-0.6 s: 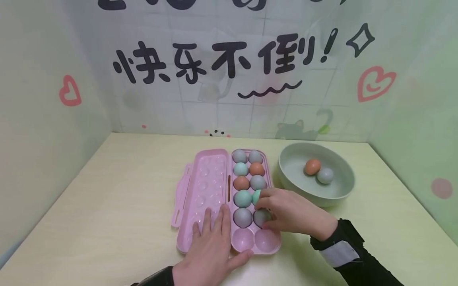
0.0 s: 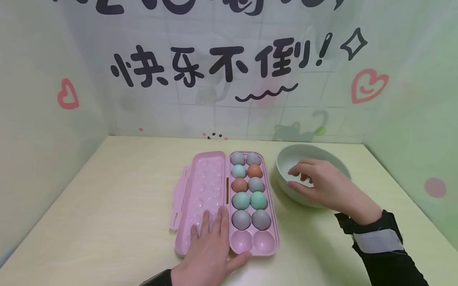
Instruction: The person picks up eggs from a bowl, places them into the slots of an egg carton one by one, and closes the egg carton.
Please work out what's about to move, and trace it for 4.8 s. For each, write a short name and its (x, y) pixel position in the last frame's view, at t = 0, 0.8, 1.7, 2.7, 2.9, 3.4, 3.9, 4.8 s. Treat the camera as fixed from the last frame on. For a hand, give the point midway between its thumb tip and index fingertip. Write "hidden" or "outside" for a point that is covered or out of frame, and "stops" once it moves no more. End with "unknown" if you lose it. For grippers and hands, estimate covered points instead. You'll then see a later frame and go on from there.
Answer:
brown egg: (308, 166) (307, 166) (304, 172) (299, 170) (300, 167) (301, 162) (300, 160) (286, 163)
right hand: (284, 182) (305, 167) (302, 175) (296, 173) (296, 170) (295, 166) (292, 163) (279, 164)

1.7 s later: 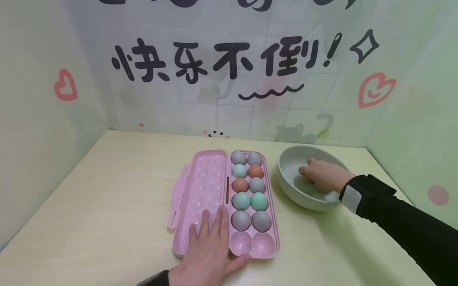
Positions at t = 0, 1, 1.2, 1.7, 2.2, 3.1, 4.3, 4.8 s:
brown egg: (308, 175) (303, 173) (304, 170) (305, 165) (305, 163) (291, 167) (280, 182) (259, 209)
right hand: (305, 178) (299, 176) (300, 173) (299, 169) (297, 166) (283, 168) (274, 183) (254, 210)

